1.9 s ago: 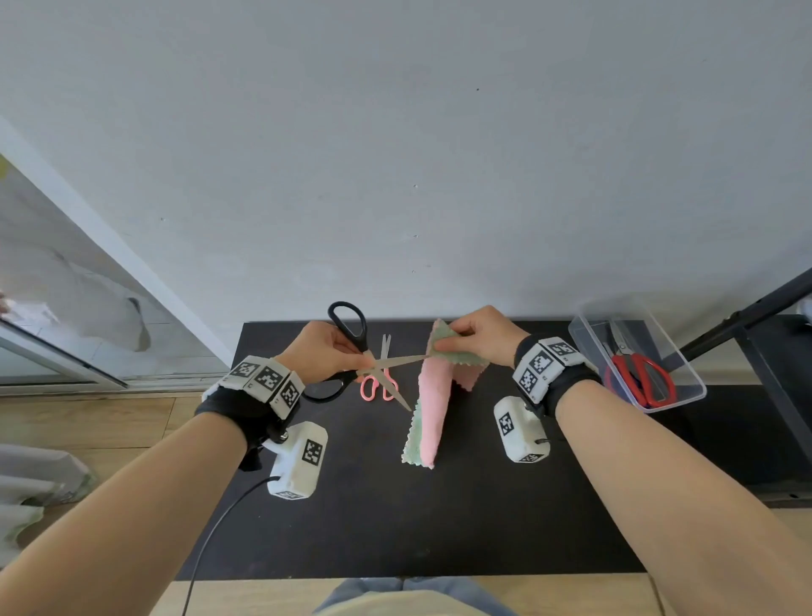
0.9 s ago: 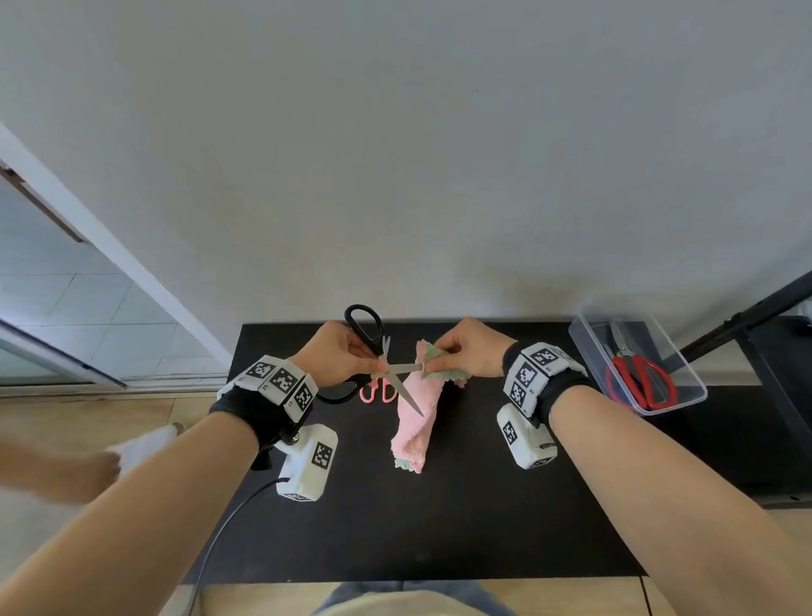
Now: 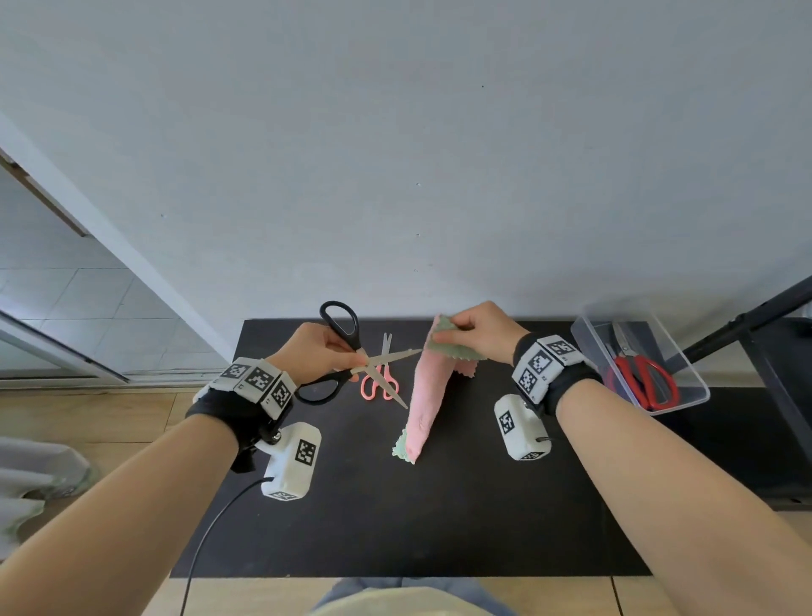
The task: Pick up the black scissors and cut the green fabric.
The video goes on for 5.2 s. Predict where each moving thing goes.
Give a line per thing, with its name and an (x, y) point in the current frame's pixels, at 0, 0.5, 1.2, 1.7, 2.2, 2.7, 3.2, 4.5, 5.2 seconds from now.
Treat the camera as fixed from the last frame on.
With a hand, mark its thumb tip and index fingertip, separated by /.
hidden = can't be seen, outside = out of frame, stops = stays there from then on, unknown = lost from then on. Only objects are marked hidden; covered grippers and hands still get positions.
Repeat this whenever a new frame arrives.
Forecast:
black-handled scissors: (365, 361) (376, 363) (373, 365) (370, 363) (352, 349) (367, 346) (382, 348) (370, 344) (385, 345)
pink and green cloth: (430, 381) (413, 399) (415, 397) (419, 384) (438, 364) (412, 357) (399, 368) (406, 351) (391, 362)
left hand: (364, 359)/(364, 361) (373, 361)/(367, 359) (372, 364)/(370, 368) (367, 362)/(365, 363) (354, 354)/(360, 343) (367, 345)/(363, 337) (385, 349)/(378, 344) (375, 346)/(365, 344) (385, 341)/(376, 352)
right hand: (431, 337)/(438, 344) (415, 364)/(422, 366) (425, 356)/(427, 358) (438, 337)/(445, 350) (451, 320)/(452, 331) (421, 321)/(413, 323) (402, 329)/(390, 333) (408, 322)/(398, 327) (396, 323)/(394, 327)

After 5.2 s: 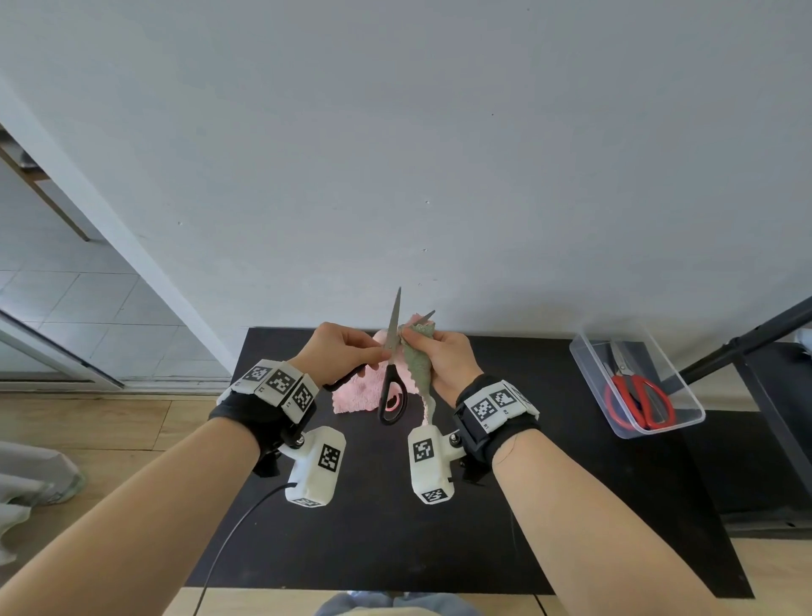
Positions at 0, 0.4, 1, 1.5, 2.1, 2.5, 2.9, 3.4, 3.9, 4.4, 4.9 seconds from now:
black-handled scissors: (391, 354) (390, 359) (390, 350) (373, 403) (369, 412) (374, 381) (381, 365) (379, 363) (372, 373) (372, 369) (358, 374)
pink and green cloth: (396, 372) (404, 375) (424, 357) (409, 366) (409, 416) (413, 414) (399, 415) (422, 406) (420, 394) (405, 415) (405, 416)
left hand: (391, 351)/(382, 361) (392, 356)/(381, 367) (394, 350)/(376, 362) (380, 408)/(367, 409) (375, 414)/(359, 415) (368, 374)/(367, 361) (381, 372)/(382, 373) (374, 366)/(374, 369) (371, 375)/(371, 378) (371, 373)/(371, 376) (354, 376)/(355, 377)
right hand: (402, 334)/(400, 338) (416, 333)/(413, 337) (451, 306)/(448, 308) (390, 351)/(405, 354) (383, 396)/(378, 392) (397, 377)/(397, 375) (394, 368)/(392, 369) (415, 363)/(414, 365) (408, 350)/(405, 350) (389, 377)/(385, 372) (398, 376)/(395, 375)

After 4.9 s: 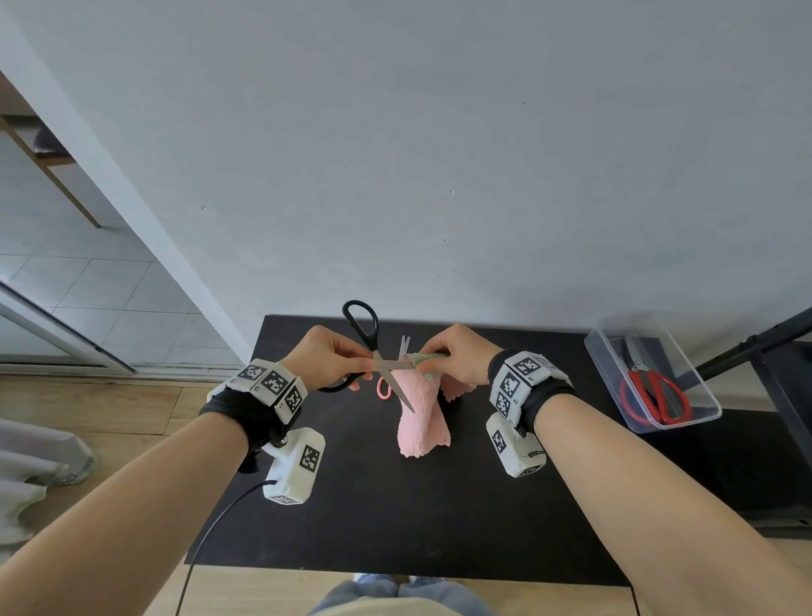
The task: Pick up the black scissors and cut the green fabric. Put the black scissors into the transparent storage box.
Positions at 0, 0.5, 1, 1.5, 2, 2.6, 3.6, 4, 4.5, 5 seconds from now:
black-handled scissors: (378, 362) (341, 342) (364, 307) (409, 305) (440, 334) (454, 342) (651, 386) (639, 379) (626, 380) (635, 348)
left hand: (375, 363)/(375, 365) (337, 342)/(339, 345) (355, 318)/(361, 311) (401, 321)/(409, 316) (385, 329)/(394, 326) (423, 366)/(432, 357) (584, 392)/(587, 397) (600, 394)/(596, 396) (583, 389)/(580, 393) (539, 365)/(541, 370)
right hand: (417, 365)/(413, 364) (430, 364)/(429, 361) (416, 346)/(420, 340) (399, 345)/(396, 334) (434, 370)/(433, 357) (460, 360)/(463, 345) (665, 403)/(667, 389) (659, 384)/(655, 372) (640, 378)/(642, 370) (627, 356)/(627, 353)

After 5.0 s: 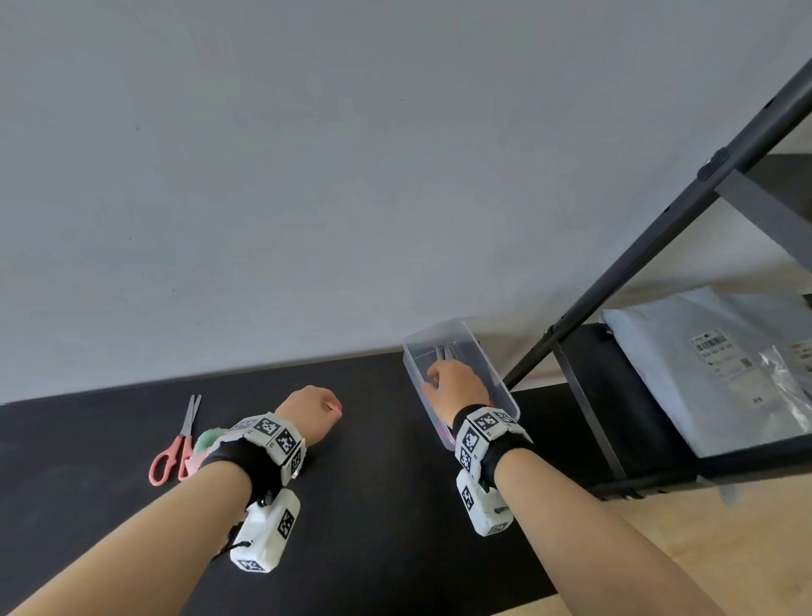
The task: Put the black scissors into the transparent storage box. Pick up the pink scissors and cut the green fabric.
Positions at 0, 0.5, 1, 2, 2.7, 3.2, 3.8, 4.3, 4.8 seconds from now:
black-handled scissors: (443, 362) (449, 391) stops
pink-handled scissors: (180, 442) (180, 442) (180, 442) (172, 439) (113, 444) (140, 432) (162, 418) (130, 441) (83, 489)
left hand: (333, 407)/(342, 410) (156, 452)/(176, 455) (105, 496)/(124, 487) (157, 474)/(152, 454) (81, 487)/(97, 451) (80, 463)/(92, 432) (140, 423)/(162, 415) (125, 446)/(130, 439) (81, 491)/(88, 487)
right hand: (424, 379)/(429, 372) (251, 423)/(264, 411) (166, 465)/(166, 470) (160, 452)/(177, 456) (106, 461)/(109, 464) (137, 471)/(141, 465) (157, 456)/(162, 452) (155, 482)/(160, 472) (166, 459)/(182, 446)

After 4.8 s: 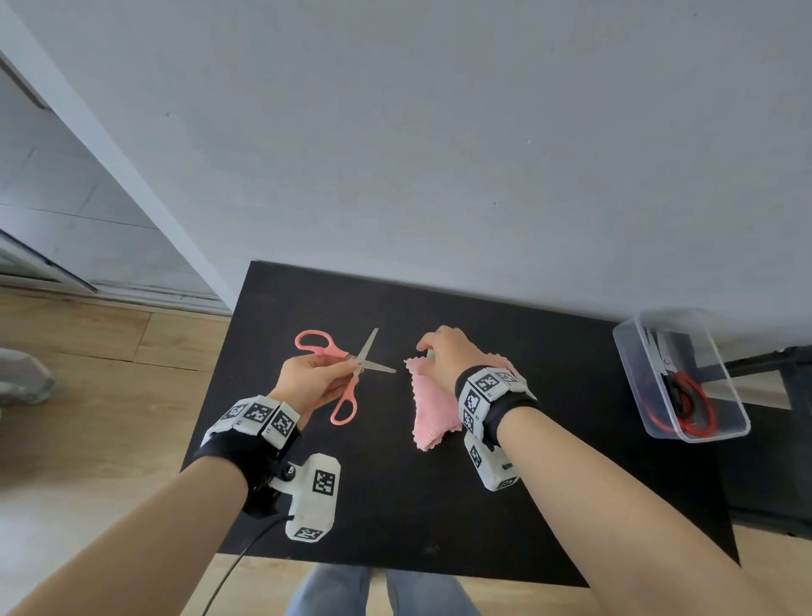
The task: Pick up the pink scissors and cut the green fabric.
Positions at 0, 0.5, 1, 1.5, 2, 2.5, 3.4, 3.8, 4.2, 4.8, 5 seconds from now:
pink and green cloth: (441, 398) (440, 399) (460, 392) (470, 393) (490, 395) (482, 376) (496, 383) (481, 376) (478, 382) (471, 376) (480, 362)
pink-handled scissors: (353, 363) (367, 361) (439, 346) (451, 338) (427, 309) (465, 327) (432, 299) (465, 308) (475, 315) (468, 318) (438, 309)
left hand: (355, 366)/(355, 362) (370, 363)/(369, 362) (444, 350)/(440, 349) (461, 344)/(457, 342) (430, 314)/(428, 310) (469, 332)/(465, 328) (431, 303)/(430, 300) (467, 314)/(467, 309) (474, 320)/(481, 316) (466, 324)/(464, 318) (436, 314)/(437, 309)
right hand: (414, 359)/(416, 350) (419, 348)/(425, 357) (469, 341)/(468, 366) (464, 351)/(461, 346) (505, 362)/(503, 360) (498, 329)/(486, 334) (525, 347)/(519, 346) (505, 322)/(493, 319) (485, 329)/(480, 318) (492, 329)/(479, 326) (524, 325)/(512, 318)

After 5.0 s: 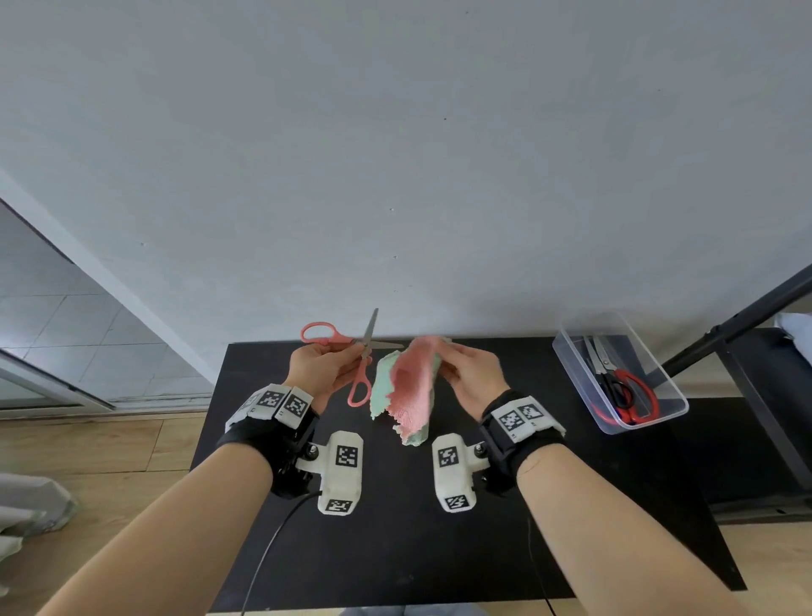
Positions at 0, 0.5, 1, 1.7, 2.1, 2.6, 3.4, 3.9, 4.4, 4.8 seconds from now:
pink and green cloth: (410, 385) (399, 394) (406, 397) (427, 378) (413, 398) (418, 404) (413, 399) (407, 409) (411, 403) (408, 384)
pink-handled scissors: (362, 345) (386, 339) (388, 345) (377, 361) (384, 366) (388, 368) (381, 372) (384, 375) (375, 379) (372, 360)
left hand: (360, 350)/(361, 346) (385, 342)/(390, 338) (387, 348)/(387, 345) (378, 365)/(380, 360) (387, 370)/(388, 366) (387, 373)/(387, 372) (384, 380)/(385, 377) (385, 382)/(386, 381) (374, 382)/(375, 382) (373, 361)/(373, 358)
right hand: (433, 345)/(427, 342) (402, 342)/(396, 340) (398, 349)/(395, 350) (425, 336)/(424, 337) (391, 365)/(396, 366) (395, 377)/(396, 375) (392, 361)/(390, 360) (392, 389)/(390, 385) (410, 382)/(409, 381) (420, 340)/(415, 340)

